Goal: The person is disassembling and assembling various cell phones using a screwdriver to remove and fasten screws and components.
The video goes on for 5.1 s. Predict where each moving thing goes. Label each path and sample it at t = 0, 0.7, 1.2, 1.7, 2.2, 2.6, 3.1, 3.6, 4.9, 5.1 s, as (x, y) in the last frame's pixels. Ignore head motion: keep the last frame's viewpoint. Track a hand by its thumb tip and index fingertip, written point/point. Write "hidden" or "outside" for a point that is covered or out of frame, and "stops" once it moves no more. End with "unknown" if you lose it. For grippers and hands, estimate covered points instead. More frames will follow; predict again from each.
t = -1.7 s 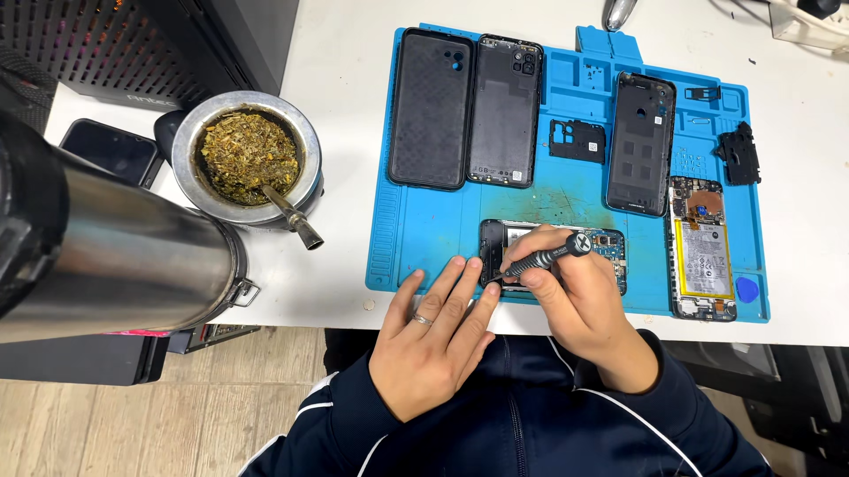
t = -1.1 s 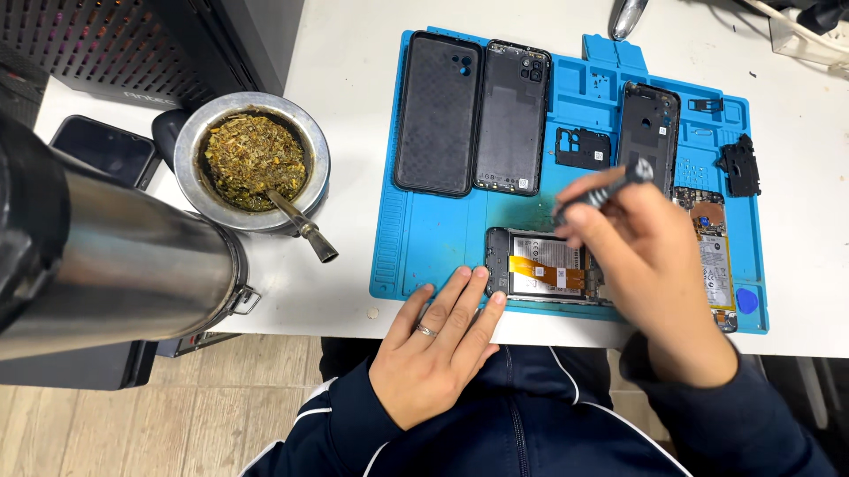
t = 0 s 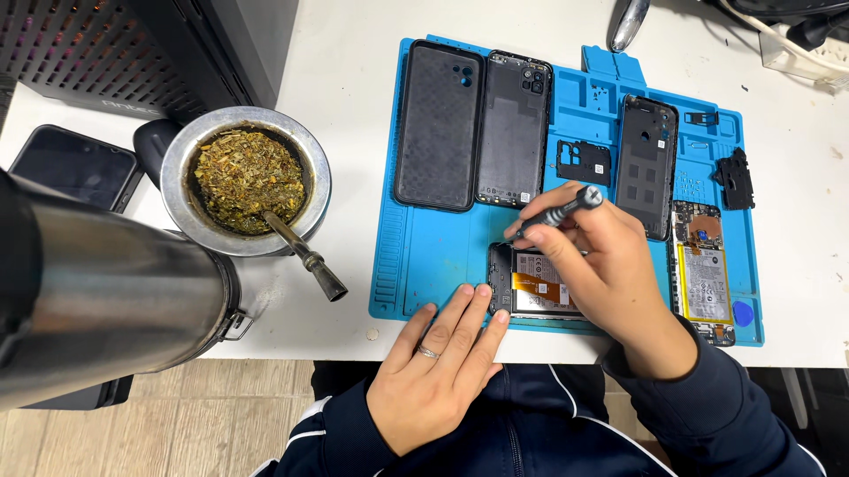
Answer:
black precision screwdriver: (552, 216) (545, 217) (548, 233) (557, 218) (550, 218) (586, 287) (568, 295) (565, 298) (542, 291) (551, 298)
left hand: (508, 364)/(504, 311) (508, 348)/(506, 325) (505, 345)/(512, 318) (510, 351)/(510, 321) (509, 348)/(508, 321) (495, 347)/(509, 317) (496, 348)/(508, 315) (493, 348)/(506, 318) (483, 346)/(503, 316) (486, 347)/(505, 316)
right hand: (531, 229)/(525, 221) (552, 223)/(527, 190) (538, 242)/(527, 229) (522, 224)/(520, 217) (525, 231)/(562, 239) (565, 292)/(572, 280) (554, 310)/(560, 285) (548, 314)/(555, 289) (547, 291)/(517, 291) (523, 300)/(530, 294)

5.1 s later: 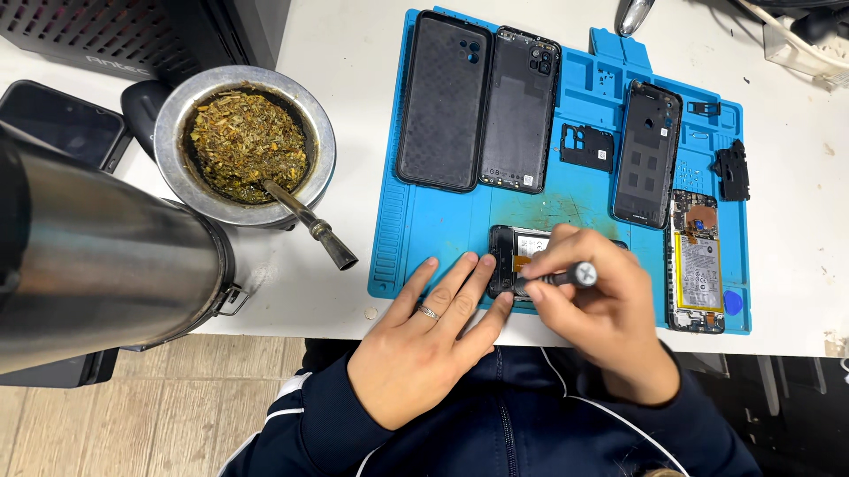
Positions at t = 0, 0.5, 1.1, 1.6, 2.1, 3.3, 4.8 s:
right hand: (526, 281)/(533, 276) (536, 281)/(545, 279) (530, 291)/(531, 286) (521, 297)/(526, 292) (520, 299)/(541, 294) (548, 299)/(531, 281) (515, 290)/(505, 276)

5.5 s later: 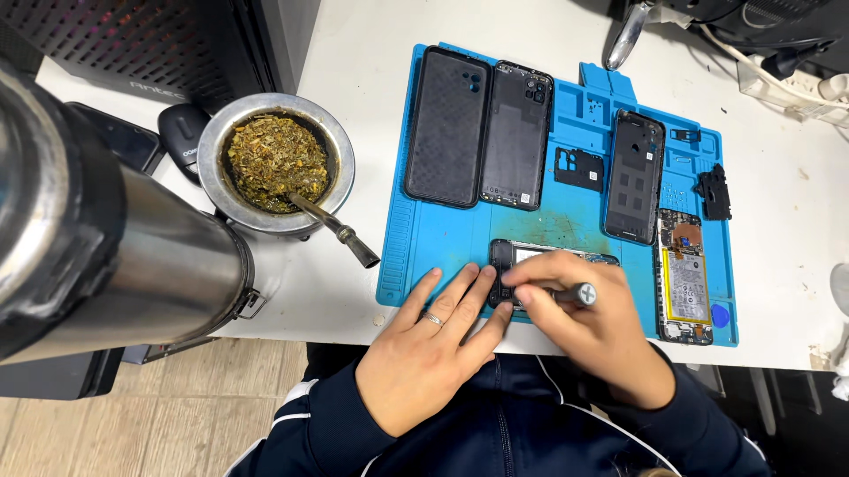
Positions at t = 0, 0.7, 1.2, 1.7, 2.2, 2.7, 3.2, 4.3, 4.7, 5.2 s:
black precision screwdriver: (560, 295) (558, 303) (551, 296) (560, 301) (548, 290) (550, 297) (555, 304) (729, 262) (741, 324) (722, 331)
left hand: (486, 335)/(507, 305) (485, 333)/(505, 309) (490, 335)/(504, 307) (493, 336)/(503, 308) (500, 334)/(510, 302) (505, 338)/(509, 312) (505, 341)/(511, 310) (525, 373)/(513, 320) (527, 368)/(519, 335) (606, 149)/(590, 157)
right hand: (521, 288)/(508, 281) (540, 280)/(531, 293) (551, 293)/(527, 284) (523, 303)/(522, 312) (515, 281)/(522, 287) (545, 289)/(547, 295) (544, 314)/(518, 308) (727, 265)/(729, 250) (731, 313)/(740, 307) (713, 326)/(720, 314)

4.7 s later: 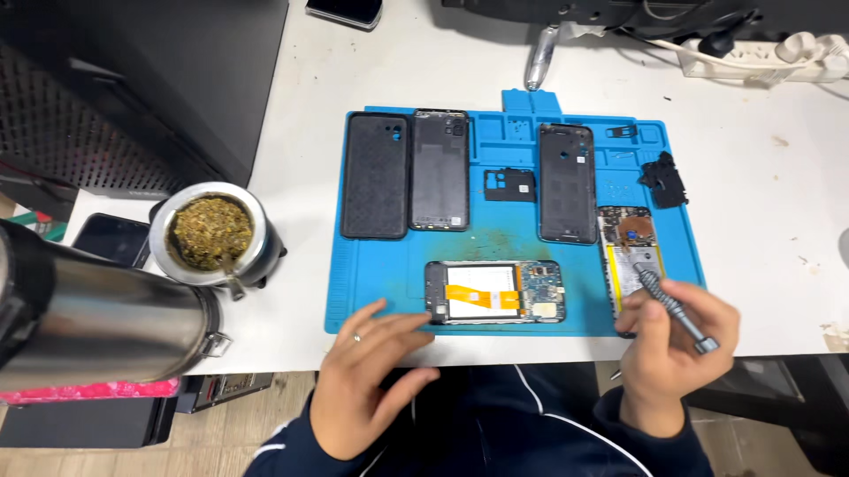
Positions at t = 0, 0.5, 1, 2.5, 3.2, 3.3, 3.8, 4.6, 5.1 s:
black precision screwdriver: (671, 306) (662, 316) (659, 316) (654, 300) (650, 301) (651, 302) (650, 304) stops
left hand: (434, 371)/(429, 342) (518, 161)/(505, 172) (506, 118)/(508, 126) (429, 249)/(432, 253) (435, 258)/(439, 263) (436, 254)/(440, 259) (440, 248)/(441, 256) (439, 250)/(441, 256) (453, 231)/(456, 234)
right hand: (659, 297)/(669, 289) (650, 313)/(658, 299) (646, 315)/(654, 299) (645, 294)/(652, 285) (642, 295)/(648, 286) (640, 294)/(648, 288) (639, 297)/(649, 289) (639, 299)/(649, 292) (640, 305)/(649, 292)

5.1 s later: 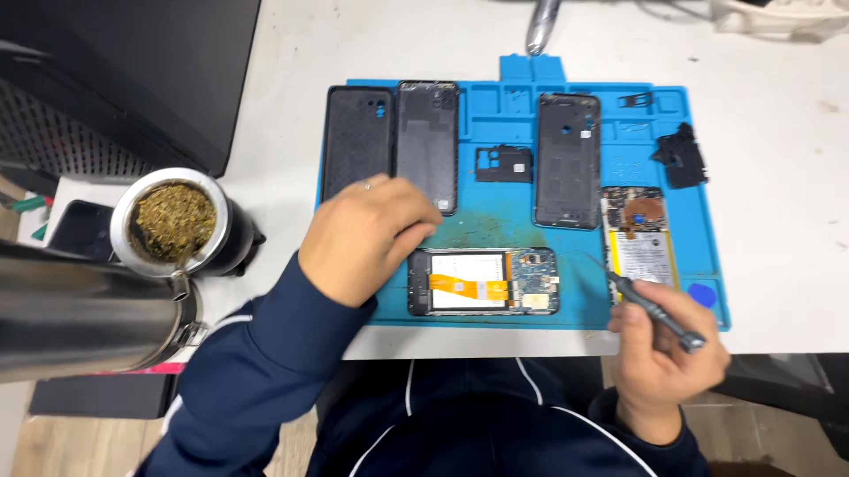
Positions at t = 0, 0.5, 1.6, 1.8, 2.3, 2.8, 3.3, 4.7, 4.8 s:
left hand: (429, 221)/(433, 224) (488, 83)/(500, 98) (505, 84)/(502, 102) (499, 85)/(506, 93) (501, 85)/(508, 88) (384, 272)/(392, 277) (407, 277)/(412, 284) (402, 280)/(405, 274) (411, 274)/(415, 268)

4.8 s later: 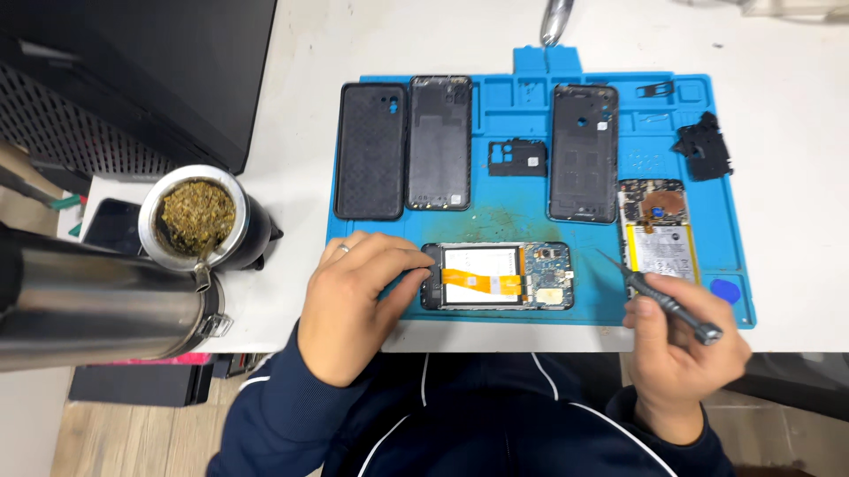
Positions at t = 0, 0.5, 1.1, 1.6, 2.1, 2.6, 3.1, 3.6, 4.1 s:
left hand: (424, 271)/(428, 265) (511, 78)/(513, 92) (511, 82)/(508, 99) (495, 160)/(509, 159) (375, 299)/(373, 301) (367, 301)/(362, 303) (397, 293)/(400, 301) (426, 299)/(429, 304) (424, 293)/(431, 307)
right hand: (648, 295)/(658, 279) (643, 307)/(647, 290) (643, 312)/(645, 294) (657, 307)/(667, 287) (645, 286)/(658, 276) (651, 298)/(659, 278) (652, 299)/(654, 286) (646, 309)/(651, 290) (648, 314)/(654, 296)

